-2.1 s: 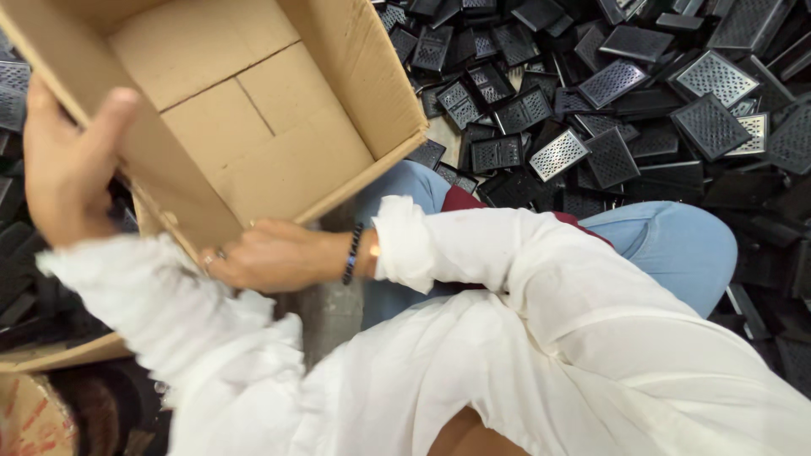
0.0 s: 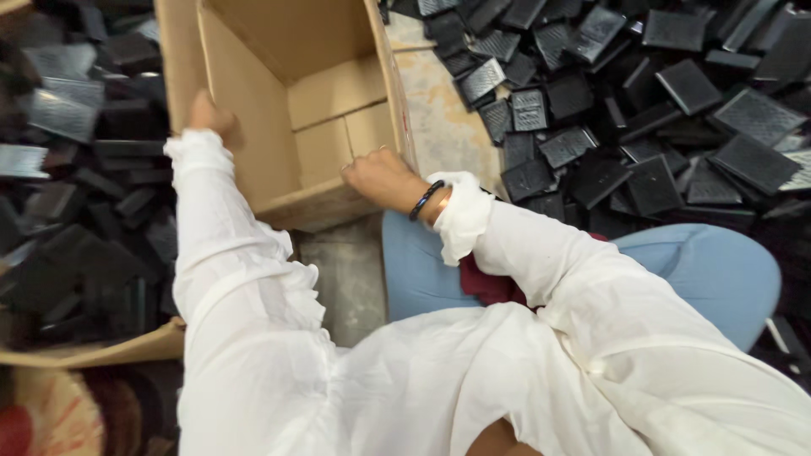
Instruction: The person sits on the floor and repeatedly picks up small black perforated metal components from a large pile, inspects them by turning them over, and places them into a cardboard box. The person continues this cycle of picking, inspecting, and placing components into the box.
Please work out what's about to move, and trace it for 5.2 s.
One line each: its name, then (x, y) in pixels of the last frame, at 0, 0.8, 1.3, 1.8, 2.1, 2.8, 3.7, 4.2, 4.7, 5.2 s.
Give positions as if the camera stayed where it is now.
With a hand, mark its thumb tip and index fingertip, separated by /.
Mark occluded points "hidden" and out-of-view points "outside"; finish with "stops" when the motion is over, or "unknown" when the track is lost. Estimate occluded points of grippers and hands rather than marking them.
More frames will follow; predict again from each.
open cardboard box: (298, 101) hidden hidden (404, 113) stops
black perforated metal component: hidden (473, 199) (523, 165) (682, 187) (620, 194) (579, 221) (508, 185) (491, 186) (500, 153) (525, 163)
right hand: (356, 178)/(346, 172) (486, 199)/(487, 188) (525, 191)/(532, 164) (656, 219)/(676, 197) (597, 234)/(628, 199) (753, 313)/(796, 317) (655, 384)/(661, 366) (664, 355)/(665, 333) (766, 280)/(776, 270) (680, 170)/(733, 146)

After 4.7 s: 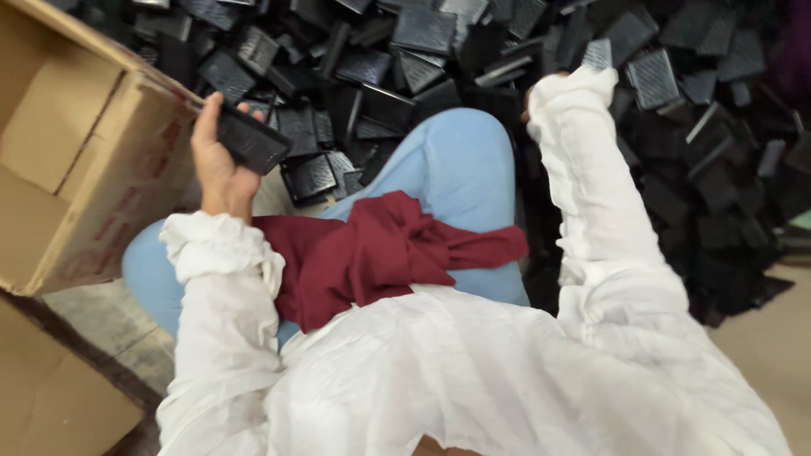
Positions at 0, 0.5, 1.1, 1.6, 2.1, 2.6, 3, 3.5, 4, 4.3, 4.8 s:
black perforated metal component: (250, 138) (281, 131) (280, 118) (284, 117) (286, 124) (289, 121) (288, 113) (291, 120) (26, 94) (68, 114) (68, 114)
black perforated metal component: hidden (405, 29) (281, 117) (284, 116) (286, 123) (287, 120) hidden hidden hidden hidden hidden
black perforated metal component: hidden hidden hidden hidden hidden hidden hidden hidden (302, 129) (302, 129) (283, 107)
left hand: (213, 102)/(221, 104) (226, 85)/(257, 88) (205, 101)/(254, 80) (219, 98)/(269, 80) (217, 115)/(259, 89) (214, 111)/(259, 85) (270, 96)/(268, 81) (262, 92)/(258, 79) (52, 57)/outside (269, 112)/(261, 103) (300, 108)/(278, 100)
right hand: (517, 115)/(520, 102) (406, 63)/(428, 20) (298, 147)/(303, 121) (298, 153)/(301, 124) (299, 155)/(301, 126) (303, 154)/(306, 124) (304, 145)/(303, 119) (321, 126)/(313, 111) (368, 55)/(391, 14) (396, 35)/(407, 15) (402, 91)/(418, 41)

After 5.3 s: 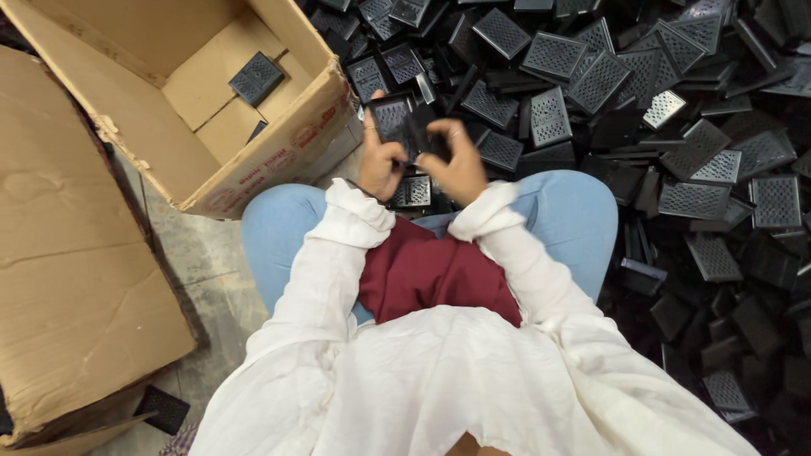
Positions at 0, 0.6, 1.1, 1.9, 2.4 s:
black perforated metal component: (393, 120) (405, 133) (397, 128) (170, 30) (230, 54)
black perforated metal component: (427, 133) (409, 135) hidden hidden hidden
left hand: (401, 150)/(381, 98) (365, 113)/(399, 99) (400, 119)/(393, 94) (212, 22)/(275, 13) (405, 111)/(411, 112)
right hand: (427, 155)/(439, 124) (406, 164)/(413, 132) (413, 156)/(416, 129) (443, 86)/(456, 76) (457, 100)/(450, 87)

